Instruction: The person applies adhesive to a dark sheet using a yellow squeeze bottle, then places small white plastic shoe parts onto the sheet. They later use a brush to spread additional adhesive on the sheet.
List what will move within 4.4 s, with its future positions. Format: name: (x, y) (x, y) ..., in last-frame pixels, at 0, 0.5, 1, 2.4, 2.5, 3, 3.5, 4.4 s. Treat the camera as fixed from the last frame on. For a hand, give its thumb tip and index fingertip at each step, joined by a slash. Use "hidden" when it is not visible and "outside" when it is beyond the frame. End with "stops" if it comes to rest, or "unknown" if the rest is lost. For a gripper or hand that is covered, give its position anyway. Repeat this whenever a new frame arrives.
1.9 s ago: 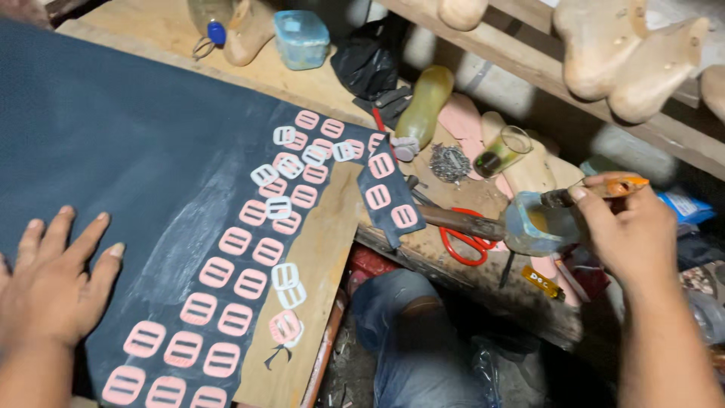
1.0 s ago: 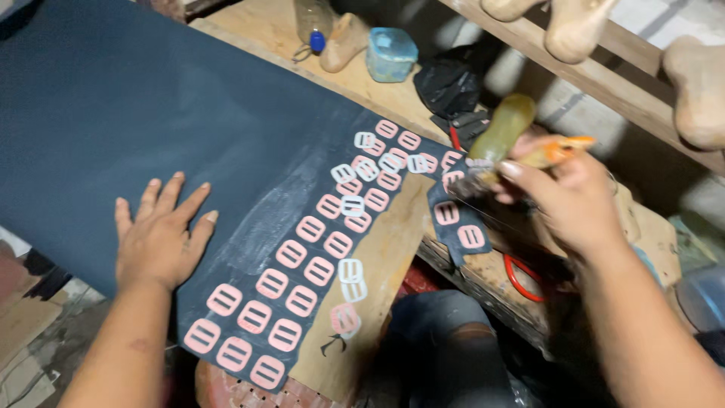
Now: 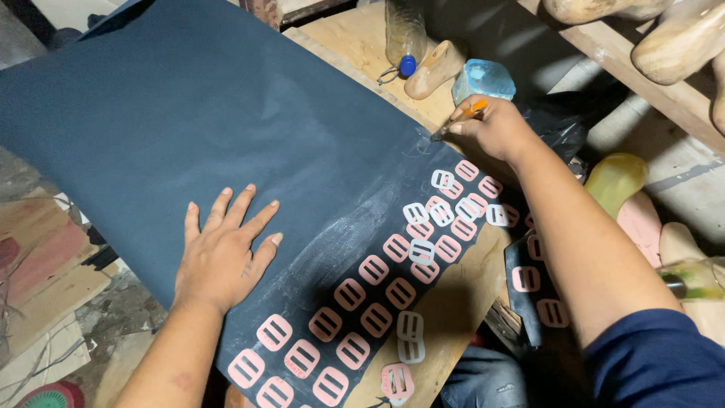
orange-handled glue brush: (457, 119) (440, 105) (406, 145) outside outside (500, 228) (511, 226) (434, 170)
open plastic tub of amber glue: hidden hidden hidden outside (699, 314) (480, 245) stops
right hand: (447, 127)/(449, 117) (427, 105)/(443, 90) (399, 149)/(402, 149) (702, 350)/outside (670, 332)/outside (472, 252)/(507, 211) (501, 230)/(508, 221) (430, 172)/(436, 169)

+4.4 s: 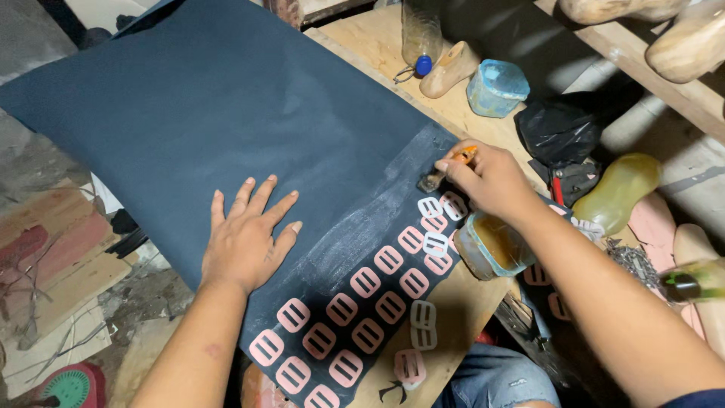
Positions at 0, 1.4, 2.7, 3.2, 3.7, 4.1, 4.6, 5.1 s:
orange-handled glue brush: (449, 167) (473, 126) (391, 190) (553, 179) (577, 246) (446, 192) (458, 182) (408, 228)
right hand: (445, 168)/(450, 166) (466, 114)/(475, 123) (387, 188)/(396, 184) (545, 164)/(555, 178) (577, 251)/(587, 245) (442, 193)/(445, 187) (448, 181)/(455, 177) (403, 228)/(409, 222)

